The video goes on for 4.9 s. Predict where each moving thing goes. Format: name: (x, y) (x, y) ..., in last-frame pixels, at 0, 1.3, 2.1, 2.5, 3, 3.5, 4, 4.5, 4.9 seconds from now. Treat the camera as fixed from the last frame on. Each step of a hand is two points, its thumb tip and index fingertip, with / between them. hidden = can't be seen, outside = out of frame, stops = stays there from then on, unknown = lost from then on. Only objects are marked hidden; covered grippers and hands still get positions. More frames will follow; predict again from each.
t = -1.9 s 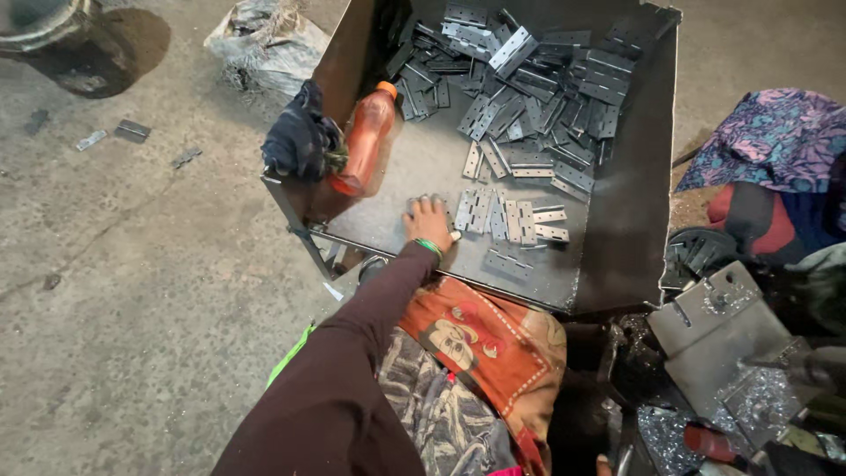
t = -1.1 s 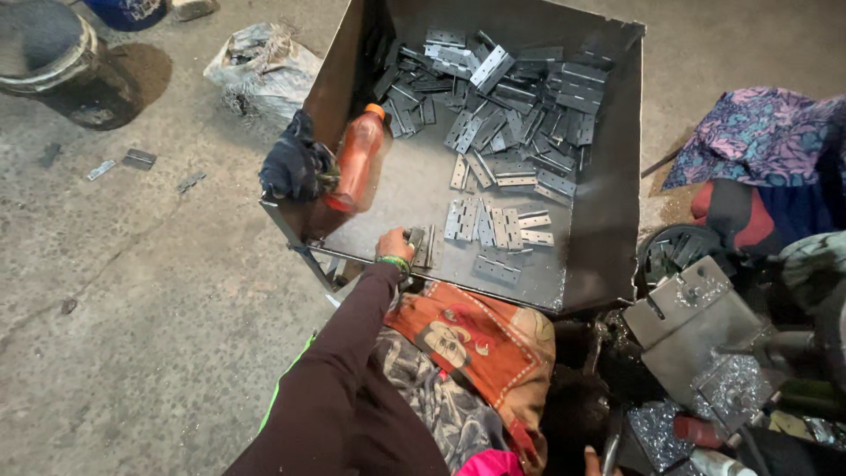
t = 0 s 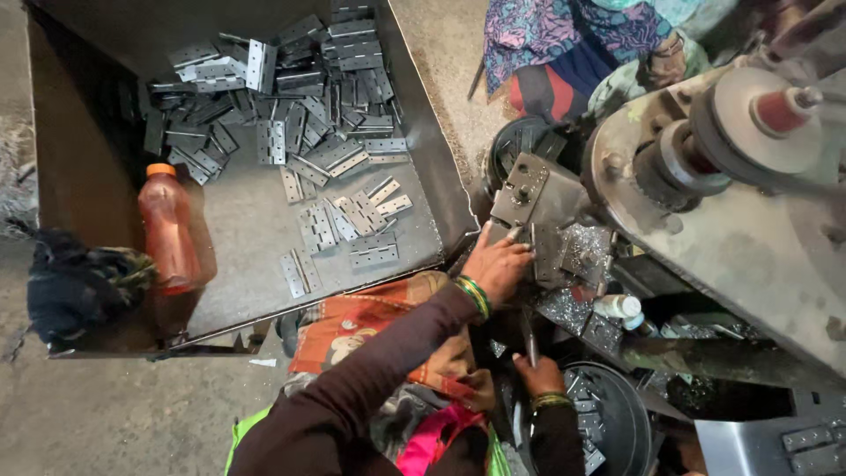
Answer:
steel hinge: (524, 241) (545, 230) (550, 216) (551, 211) (551, 209) (557, 203) (557, 200) (559, 200) hidden
left hand: (521, 278)/(528, 259) (535, 260)/(543, 237) (544, 243)/(548, 224) (541, 240)/(548, 222) (542, 236)/(548, 226) (550, 232)/(553, 225) (546, 234)/(553, 214) (551, 231)/(561, 208) (538, 292)/(541, 252)
right hand: (515, 353)/(530, 368) (519, 348)/(534, 364) (520, 354)/(532, 370) (523, 351)/(532, 368) (526, 354)/(542, 358) (529, 349)/(548, 354) (517, 351)/(533, 369) (507, 350)/(515, 375) (525, 351)/(541, 356)

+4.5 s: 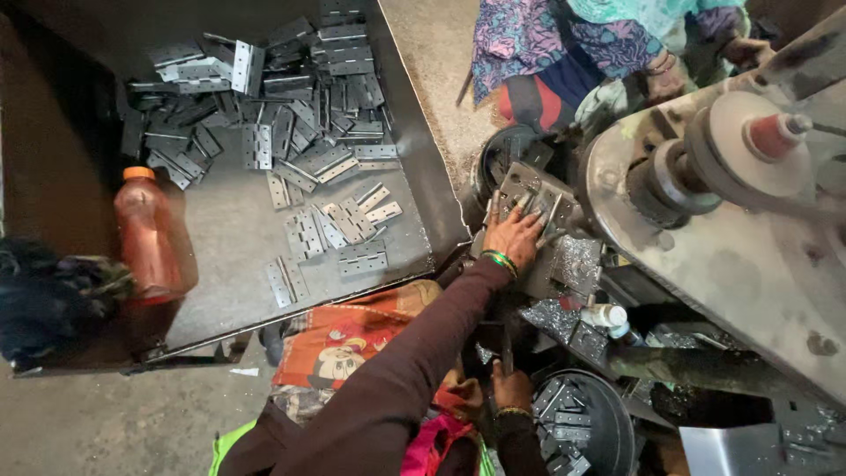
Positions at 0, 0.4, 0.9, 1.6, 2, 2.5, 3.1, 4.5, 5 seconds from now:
metal drill press lever: (508, 354) (524, 348) (520, 342) (517, 352) (527, 351) (515, 355) (517, 350) (527, 348) (506, 358)
steel hinge: hidden (537, 255) (550, 251) (532, 250) (530, 253) (531, 247) (535, 232) (537, 227) (546, 212)
left hand: (538, 238)/(547, 216) (525, 299)/(528, 259) (547, 261)/(551, 239) (524, 287)/(525, 253) (520, 289)/(523, 260) (513, 281)/(521, 251) (519, 267)/(525, 243) (518, 259)/(531, 245) (529, 238)/(532, 227)
right hand: (493, 356)/(501, 381) (511, 357)/(526, 362) (508, 348)/(519, 356) (504, 358)/(516, 368) (512, 358)/(525, 368) (497, 357)/(504, 376) (502, 356)/(512, 375) (511, 354)/(527, 353) (493, 355)/(507, 379)

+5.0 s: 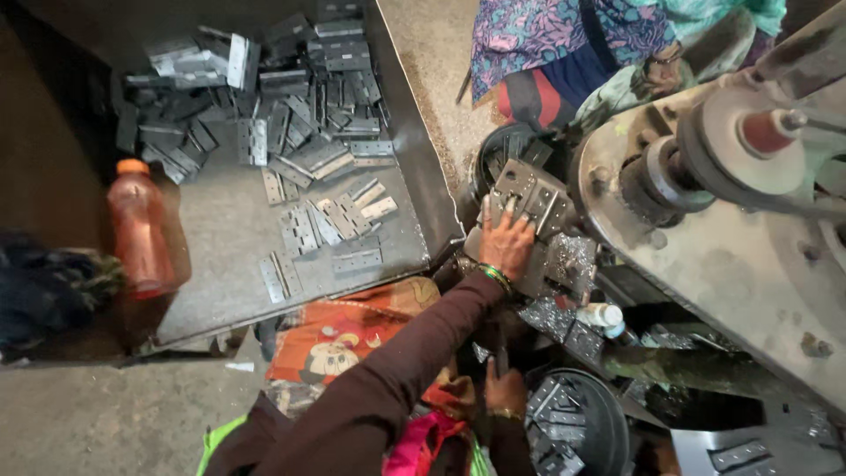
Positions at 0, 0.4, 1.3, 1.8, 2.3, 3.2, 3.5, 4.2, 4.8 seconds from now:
metal drill press lever: (502, 357) (518, 353) (534, 339) (524, 344) (516, 345) (504, 356) (520, 349) stops
steel hinge: (280, 276) (280, 276) (277, 256) (291, 270) (510, 277) (525, 244) (524, 240) (530, 235) (534, 221)
left hand: (527, 237)/(529, 225) (515, 260)/(525, 234) (304, 274)/(286, 243) (282, 275)/(275, 269) (482, 281)/(482, 271) (530, 270)/(529, 238) (516, 275)/(521, 241) (522, 265)/(529, 241) (526, 251)/(532, 226)
right hand: (490, 353)/(503, 378) (502, 360)/(512, 374) (504, 336)/(512, 337) (505, 347)/(521, 349) (502, 352)/(517, 358) (490, 354)/(502, 377) (506, 358)/(516, 370) stops

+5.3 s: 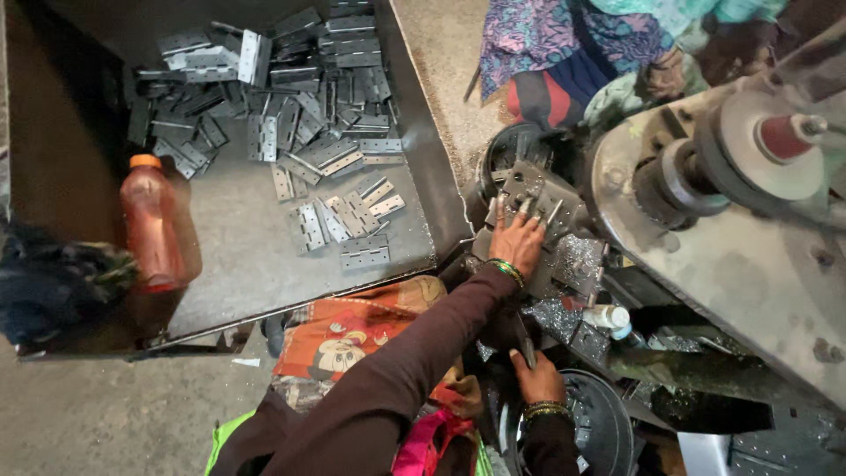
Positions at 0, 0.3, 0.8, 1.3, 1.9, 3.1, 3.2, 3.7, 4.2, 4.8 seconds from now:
metal drill press lever: (526, 345) (517, 354) (531, 346) (512, 355) (507, 356) (526, 343) (527, 346) (512, 355) stops
steel hinge: hidden hidden hidden hidden hidden (541, 254) (537, 257) (535, 246) (537, 238) (544, 223)
left hand: (533, 237)/(542, 223) (530, 249)/(536, 229) (531, 256)/(537, 236) (538, 239)/(543, 225) (542, 241)/(547, 222) (540, 285)/(546, 268) (541, 300)/(549, 282) (534, 273)/(534, 238) (526, 267)/(533, 244) (534, 250)/(538, 235)
right hand: (513, 353)/(528, 363) (498, 358)/(511, 378) (514, 351)/(530, 352) (500, 354)/(514, 376) (498, 353)/(504, 375) (513, 347)/(525, 352) (509, 352)/(522, 355) (498, 355)/(514, 370) (512, 363)/(517, 372) (505, 360)/(517, 377)

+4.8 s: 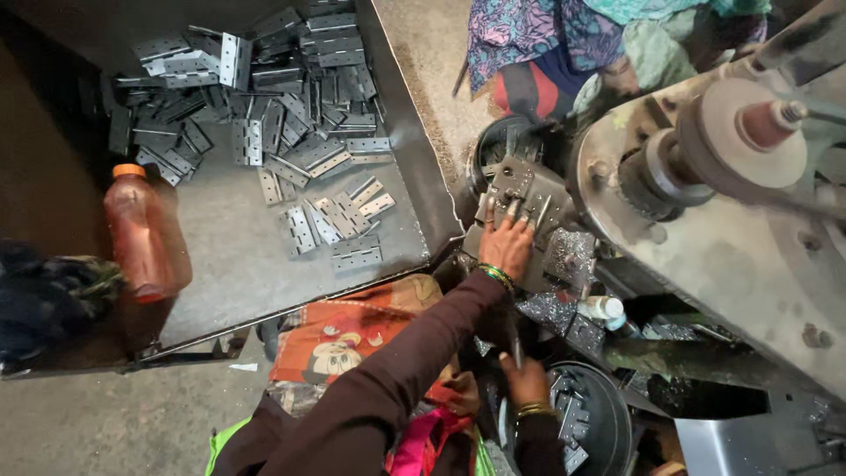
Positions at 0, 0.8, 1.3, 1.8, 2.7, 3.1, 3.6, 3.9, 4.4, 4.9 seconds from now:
metal drill press lever: (516, 346) (502, 348) (507, 348) (519, 343) (516, 345) (504, 350) (502, 347) (524, 338) (535, 342) (531, 340)
steel hinge: (535, 216) (532, 212) (533, 208) (532, 218) (539, 200) (540, 204) (541, 203) (532, 180) hidden hidden
steel hinge: (341, 216) (341, 216) (341, 216) (341, 216) (341, 216) (341, 216) (341, 216) (341, 216) (341, 216) (328, 202)
left hand: (527, 243)/(530, 227) (516, 242)/(523, 221) (518, 239)/(526, 219) (523, 247)/(527, 227) (529, 231)/(535, 215) (523, 234)/(529, 217) (517, 244)/(527, 227) (542, 231)/(539, 206) (369, 245)/(368, 224) (350, 211)/(343, 193)
right hand: (503, 353)/(515, 370) (482, 355)/(490, 346) (494, 350)/(512, 366) (505, 349)/(518, 353) (504, 355)/(517, 364) (486, 351)/(500, 369) (481, 347)/(486, 367) (505, 346)/(522, 364) (511, 350)/(518, 358) (511, 350)/(519, 358)

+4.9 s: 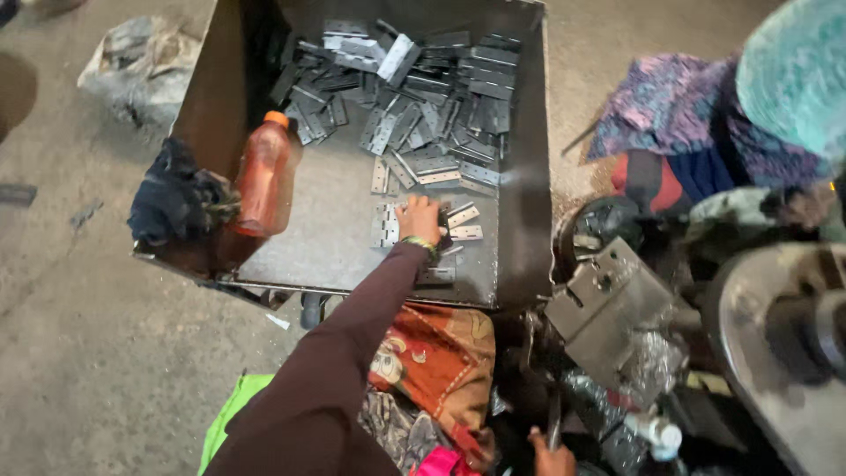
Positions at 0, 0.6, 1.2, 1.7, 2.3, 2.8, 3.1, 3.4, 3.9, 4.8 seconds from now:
metal drill press lever: (554, 423) (542, 412) (536, 412) (548, 417) (545, 417) (545, 418) (524, 416) (544, 419) (551, 423) (532, 421)
steel hinge: (426, 212) (591, 331) (600, 321) (599, 324) (608, 314) (612, 307) (618, 304) (621, 298) stops
left hand: (436, 225)/(437, 207) (566, 362)/(598, 354) (580, 347)/(592, 324) (574, 354)/(589, 328) (583, 337)/(596, 320) (586, 329)/(599, 314) (588, 326)/(603, 312) (589, 318)/(604, 306) (592, 314)/(605, 305) (601, 315)/(612, 305)
right hand: (530, 424)/(534, 434) (523, 415)/(536, 430) (533, 415)/(533, 429) (545, 418)/(541, 432) (539, 419)/(534, 439) (535, 419)/(533, 437) (512, 410)/(515, 431) (535, 422)/(538, 439) (541, 424)/(545, 435) (518, 418)/(526, 440)

